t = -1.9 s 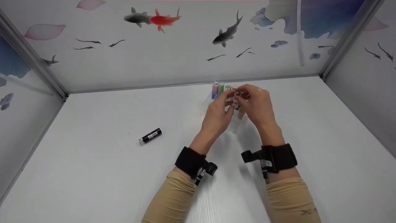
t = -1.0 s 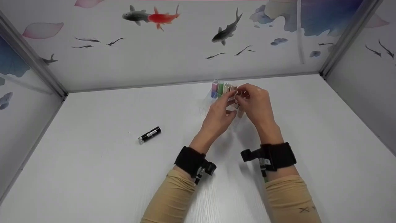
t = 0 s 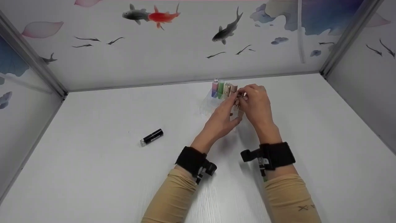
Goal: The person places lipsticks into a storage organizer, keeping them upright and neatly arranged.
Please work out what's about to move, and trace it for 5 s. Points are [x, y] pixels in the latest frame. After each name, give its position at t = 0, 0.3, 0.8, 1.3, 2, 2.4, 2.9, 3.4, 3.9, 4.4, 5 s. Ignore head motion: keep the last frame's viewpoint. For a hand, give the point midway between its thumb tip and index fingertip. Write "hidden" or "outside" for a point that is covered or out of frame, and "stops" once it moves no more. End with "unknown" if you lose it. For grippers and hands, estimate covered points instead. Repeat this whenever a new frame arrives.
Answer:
pale gold lipstick: [239, 100] [239, 101] [239, 101] [238, 101] [238, 101] [237, 96] [233, 92] [233, 91] [237, 93] [238, 96] [239, 99]
left hand: [241, 105] [241, 107] [242, 109] [240, 109] [240, 109] [237, 106] [229, 96] [234, 92] [237, 98] [238, 102] [238, 106]

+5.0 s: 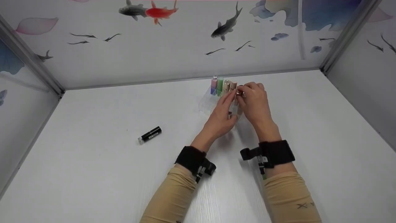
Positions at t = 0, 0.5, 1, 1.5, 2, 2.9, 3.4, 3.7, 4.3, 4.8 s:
black lipstick with silver end: [150, 135] [150, 135] [150, 135] [150, 135] [150, 135] [150, 135] [152, 133] [160, 130] [179, 105] [203, 93]
left hand: [237, 103] [237, 105] [237, 106] [230, 107] [205, 113] [156, 129] [152, 139] [162, 133] [184, 107] [205, 89]
right hand: [240, 93] [239, 96] [240, 95] [238, 93] [212, 103] [170, 134] [164, 132] [170, 130] [184, 97] [206, 88]

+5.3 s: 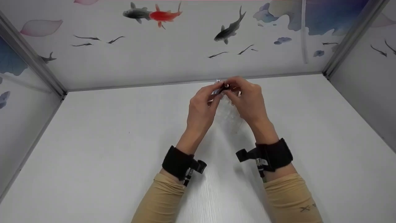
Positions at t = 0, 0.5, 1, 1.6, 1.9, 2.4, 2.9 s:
black lipstick with silver end: [223, 90] [231, 94] [232, 97] [233, 99] stops
left hand: [225, 91] [232, 94] [232, 98] [234, 101] [233, 103] [233, 105] [229, 103]
right hand: [227, 88] [234, 89] [236, 93] stops

